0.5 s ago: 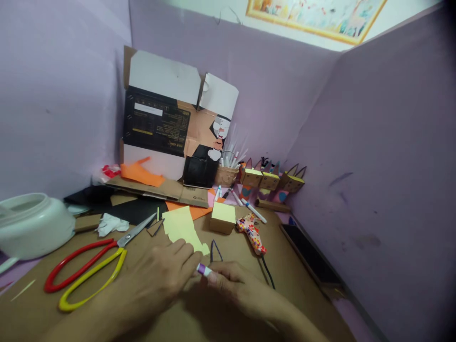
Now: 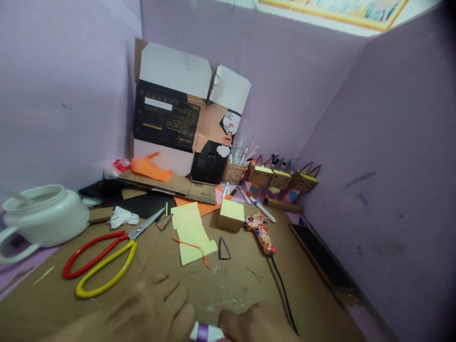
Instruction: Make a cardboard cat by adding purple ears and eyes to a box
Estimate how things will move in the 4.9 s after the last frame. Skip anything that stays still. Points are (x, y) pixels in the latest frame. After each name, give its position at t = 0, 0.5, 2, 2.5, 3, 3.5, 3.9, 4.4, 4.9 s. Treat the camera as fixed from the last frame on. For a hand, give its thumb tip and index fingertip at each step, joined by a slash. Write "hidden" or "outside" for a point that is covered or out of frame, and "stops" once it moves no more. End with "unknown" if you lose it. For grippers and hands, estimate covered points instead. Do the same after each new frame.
white marker with purple band: (215, 334) (293, 289) (245, 243) (255, 240) (277, 225) (273, 258) (266, 259) (262, 260) (260, 260)
white marker cap: (193, 330) (134, 230) (181, 227) stops
left hand: (191, 320)/(175, 339) (146, 232)/(140, 243) (228, 256)/(223, 269) (225, 255)/(219, 266) (222, 252)/(217, 262) (222, 259)/(219, 269) stops
right hand: outside (279, 272)/(281, 303) (228, 251)/(237, 246) (251, 228)/(243, 234) (274, 239)/(268, 223) (262, 244)/(260, 247) (254, 249)/(256, 258) (249, 251)/(249, 254) (247, 253)/(247, 257)

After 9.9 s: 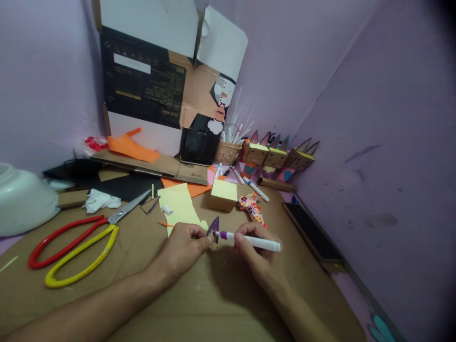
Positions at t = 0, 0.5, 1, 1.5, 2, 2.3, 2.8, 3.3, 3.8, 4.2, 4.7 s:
right hand: (237, 234)/(237, 240) (238, 234)/(238, 242) (238, 234)/(238, 242) (237, 237)/(238, 245) (238, 237)/(239, 245) (237, 234)/(237, 238) (237, 236)/(237, 242) (235, 235)/(236, 239) (236, 238)/(237, 245) (236, 240)/(237, 249) (234, 237)/(234, 242)

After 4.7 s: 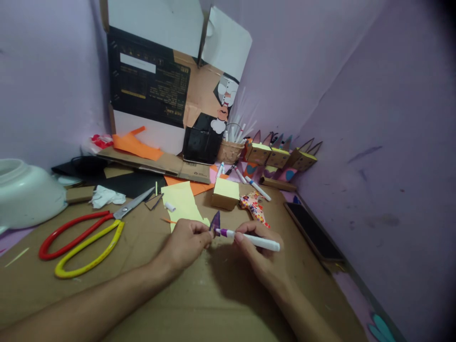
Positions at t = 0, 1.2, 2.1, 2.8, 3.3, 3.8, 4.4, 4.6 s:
white marker with purple band: (249, 239) (247, 237) (248, 229) (258, 228) (238, 252) (235, 253) stops
triangular cardboard cat ear: (216, 225) (216, 225) (222, 230) (206, 243) stops
left hand: (214, 234)/(209, 244) (215, 235)/(210, 245) (224, 238)/(214, 251) (205, 233)/(207, 240) stops
right hand: (236, 234)/(236, 238) (238, 229)/(238, 235) (230, 241)/(236, 222) (244, 227)/(237, 219) (227, 248)/(221, 249) (223, 250)/(218, 252) stops

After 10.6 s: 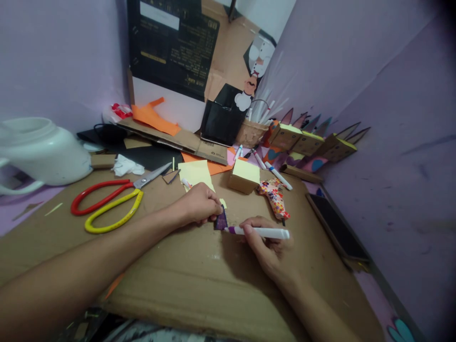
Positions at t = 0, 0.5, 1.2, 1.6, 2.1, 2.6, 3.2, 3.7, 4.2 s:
white marker with purple band: (256, 232) (258, 232) (260, 212) (268, 209) (265, 214) (293, 217) (290, 216) (298, 215) (304, 217)
triangular cardboard cat ear: (221, 220) (221, 220) (230, 221) (244, 213) (239, 211) (236, 214) (237, 218) (232, 220) (232, 220)
left hand: (220, 212)/(220, 217) (219, 212)/(221, 217) (230, 211)/(227, 219) (238, 209)/(232, 218) (239, 222)/(234, 225) (232, 223)/(230, 226) (232, 226)/(231, 229) (199, 183)/(202, 184) (169, 174)/(168, 174)
right hand: (245, 226)/(240, 233) (245, 227)/(240, 233) (244, 218)/(247, 203) (248, 216)/(256, 203) (245, 214)/(255, 203) (285, 211)/(273, 206) (279, 210)/(272, 206) (286, 211)/(280, 199) (289, 211)/(284, 199)

